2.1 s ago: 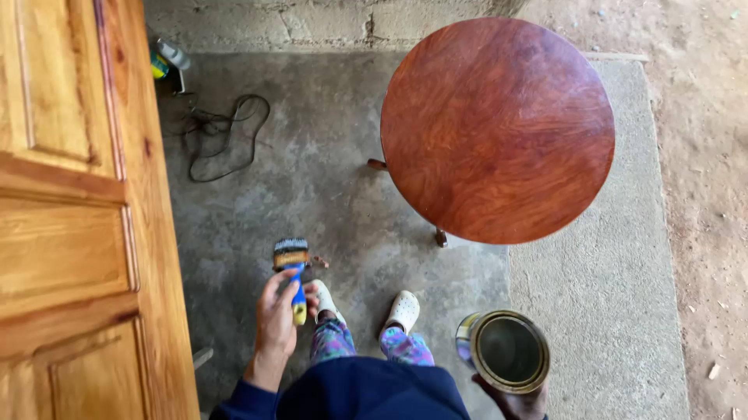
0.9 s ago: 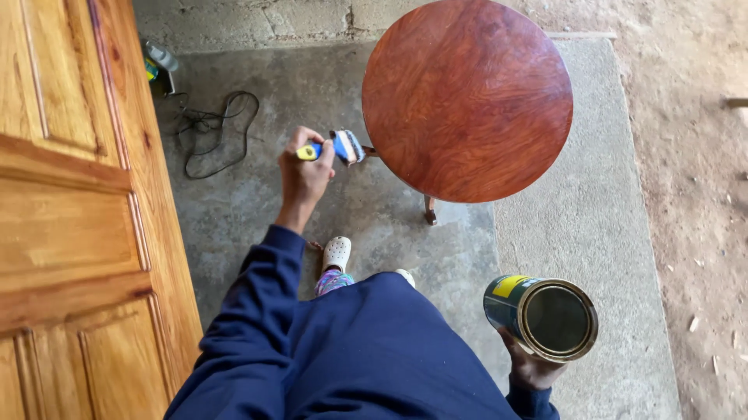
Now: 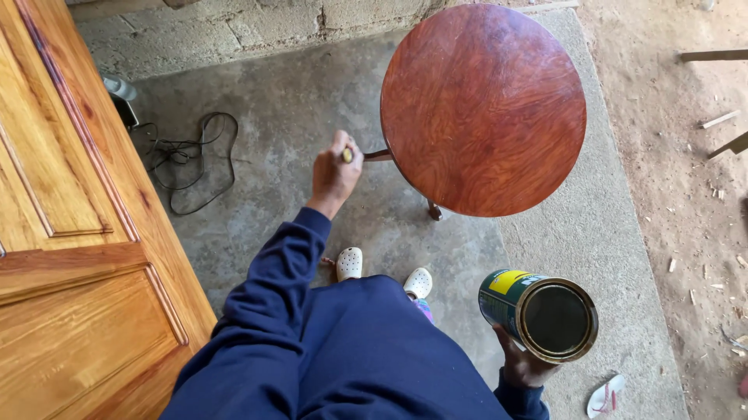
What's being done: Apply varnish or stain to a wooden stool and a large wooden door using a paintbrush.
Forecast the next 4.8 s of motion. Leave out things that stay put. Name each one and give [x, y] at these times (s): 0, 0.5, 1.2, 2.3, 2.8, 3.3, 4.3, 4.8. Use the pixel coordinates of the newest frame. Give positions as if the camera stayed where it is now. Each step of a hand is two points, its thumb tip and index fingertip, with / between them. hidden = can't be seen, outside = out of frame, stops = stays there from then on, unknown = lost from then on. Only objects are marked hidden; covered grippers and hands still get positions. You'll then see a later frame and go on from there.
blue and yellow paintbrush: [347, 153] [349, 148] [355, 146] [365, 108] [357, 85] [354, 65] outside outside
open green and yellow varnish can: [540, 314] [529, 322] [563, 309] hidden hidden [473, 276] [450, 269] [506, 288]
left hand: [354, 142]/[349, 144] [359, 142]/[350, 144] [356, 152]/[351, 153] [357, 107]/[356, 106] [346, 83]/[344, 80] [341, 61]/[339, 58] outside outside
right hand: [496, 330]/[560, 310] [483, 334]/[544, 316] [520, 328]/[578, 304] unknown

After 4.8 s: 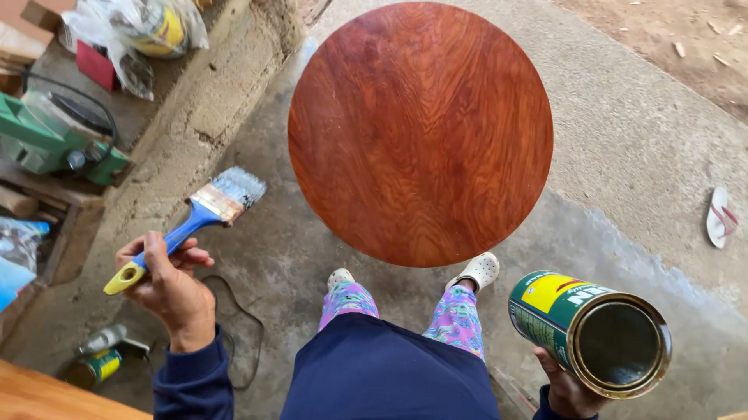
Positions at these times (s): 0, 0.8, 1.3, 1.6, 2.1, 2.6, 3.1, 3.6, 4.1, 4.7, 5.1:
blue and yellow paintbrush: [196, 219] [511, 292] [473, 347] [537, 380] [701, 408] outside outside outside outside outside outside
open green and yellow varnish can: [596, 324] [669, 260] [728, 254] outside outside outside outside outside [735, 222] outside outside
left hand: [151, 233]/[155, 237] [500, 323]/[490, 308] [473, 368]/[468, 363] [534, 358]/[525, 364] [714, 407]/[702, 403] outside outside outside outside outside outside

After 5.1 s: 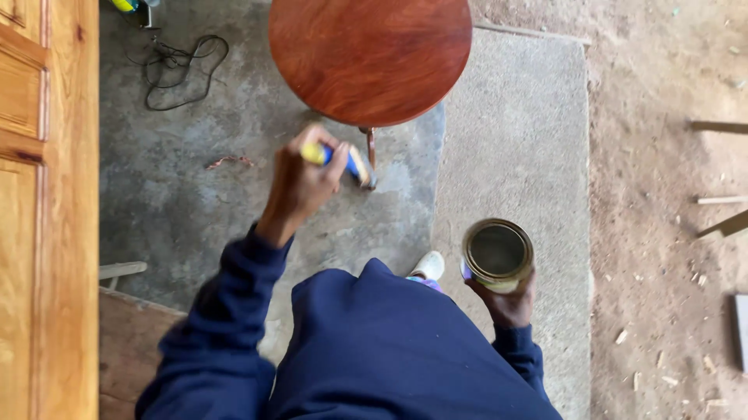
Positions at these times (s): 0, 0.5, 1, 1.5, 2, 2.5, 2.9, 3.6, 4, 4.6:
blue and yellow paintbrush: [345, 161] [457, 28] [382, 81] [378, 74] [373, 67] [423, 54] outside outside outside [341, 110]
open green and yellow varnish can: [497, 254] [564, 272] [468, 273] [467, 281] [460, 265] [474, 268] [548, 252] [557, 204] [483, 217] [401, 183]
left hand: [347, 143]/[334, 150] [467, 16]/[458, 20] [388, 67]/[380, 70] [498, 21]/[493, 22] [381, 57]/[372, 59] [435, 38]/[429, 38] outside outside outside [319, 83]/[330, 90]
right hand: [469, 280]/[518, 253] [523, 285]/[587, 275] [432, 280]/[491, 283] [429, 283]/[492, 289] [422, 269]/[484, 277] [440, 272]/[496, 279] [513, 259]/[571, 257] [523, 216]/[578, 205] [449, 222]/[504, 222] [364, 207]/[391, 196]

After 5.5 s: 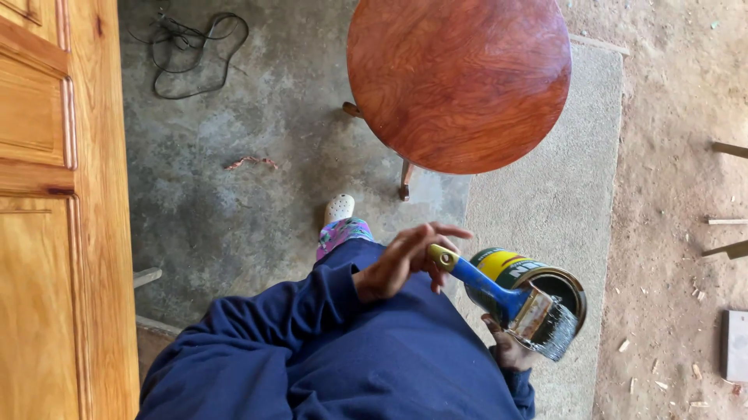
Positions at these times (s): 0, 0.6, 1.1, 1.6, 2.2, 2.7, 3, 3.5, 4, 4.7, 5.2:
blue and yellow paintbrush: [505, 297] [484, 258] [467, 238] [501, 200] [393, 152] [428, 169] [455, 198] [420, 219] [412, 232] [329, 188] [273, 151]
open green and yellow varnish can: [527, 293] [497, 263] [471, 244] [505, 209] [386, 157] [420, 173] [445, 198] [413, 228] [404, 241] [320, 191] [256, 153]
left hand: [441, 244]/[470, 238] [379, 120]/[386, 82] [371, 161]/[404, 138] [384, 91]/[416, 58] outside outside [348, 90]/[362, 100] [321, 132]/[351, 149] [314, 167]/[322, 168] [402, 92]/[428, 98] [287, 120]/[320, 154]
right hand: [487, 319]/[515, 302] [452, 273]/[523, 281] [427, 240]/[501, 266] [459, 195]/[534, 221] [361, 136]/[413, 175] [384, 155]/[439, 189] [409, 170]/[457, 233] [382, 196]/[424, 264] [375, 208]/[414, 277] [309, 151]/[311, 224] [258, 115]/[248, 187]

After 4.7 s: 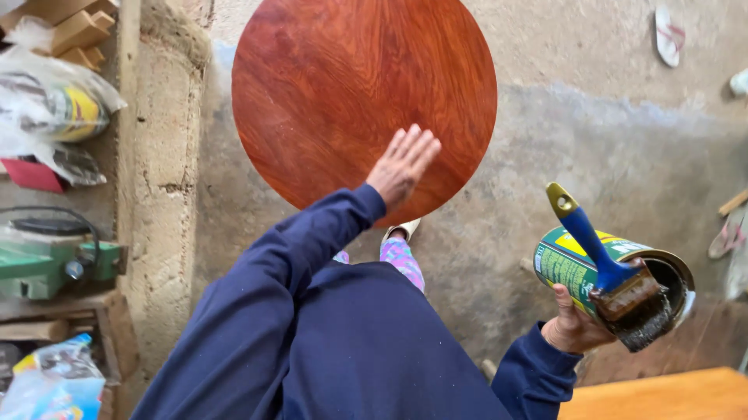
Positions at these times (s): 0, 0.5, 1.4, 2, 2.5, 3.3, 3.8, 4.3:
blue and yellow paintbrush: [605, 266] [547, 314] [553, 234] [536, 223] [437, 260] [418, 288] [430, 248] [476, 275]
open green and yellow varnish can: [612, 275] [556, 331] [576, 244] [551, 237] [449, 273] [430, 308] [460, 260] [498, 285]
left hand: [421, 173]/[437, 145] [471, 292]/[493, 257] [390, 210]/[381, 195] [327, 159]/[324, 123] [295, 114]/[294, 73] [196, 86]/[188, 96] [254, 188]/[247, 182] [277, 115]/[265, 75]
right hand: [563, 284]/[653, 285] [513, 329]/[594, 337] [530, 267]/[617, 248] [505, 258]/[585, 238] [406, 283]/[487, 285] [385, 307]/[462, 307] [410, 282]/[482, 262] [446, 303]/[523, 290]

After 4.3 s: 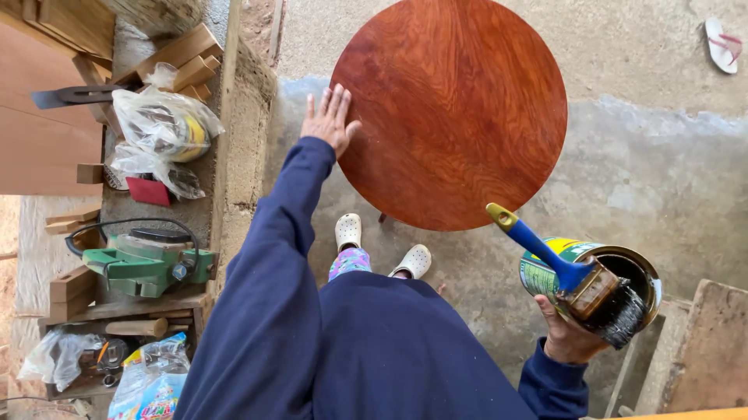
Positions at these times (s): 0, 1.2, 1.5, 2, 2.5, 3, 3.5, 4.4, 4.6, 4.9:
blue and yellow paintbrush: [566, 272] [450, 245] [449, 286] [446, 300] [414, 299] [415, 290] [442, 284] [426, 281] [423, 279] [420, 296]
open green and yellow varnish can: [590, 281] [517, 253] [512, 263] [542, 270] [510, 275] [517, 265] [519, 268] [472, 280] [459, 290] [447, 301]
left hand: [363, 131]/[354, 98] [413, 243]/[425, 228] [422, 309]/[424, 280] [440, 306]/[434, 286] [388, 293]/[384, 280] [400, 285]/[396, 276] [437, 285]/[438, 276] [447, 293]/[443, 282] [439, 290]/[437, 280] [434, 309]/[430, 300]
right hand: [534, 301]/[619, 284] [471, 274]/[552, 239] [480, 281]/[557, 249] [505, 300]/[576, 259] [481, 297]/[557, 261] [490, 281]/[557, 254] [489, 285]/[555, 256] [437, 286]/[521, 279] [425, 291]/[510, 300] [405, 302]/[497, 327]

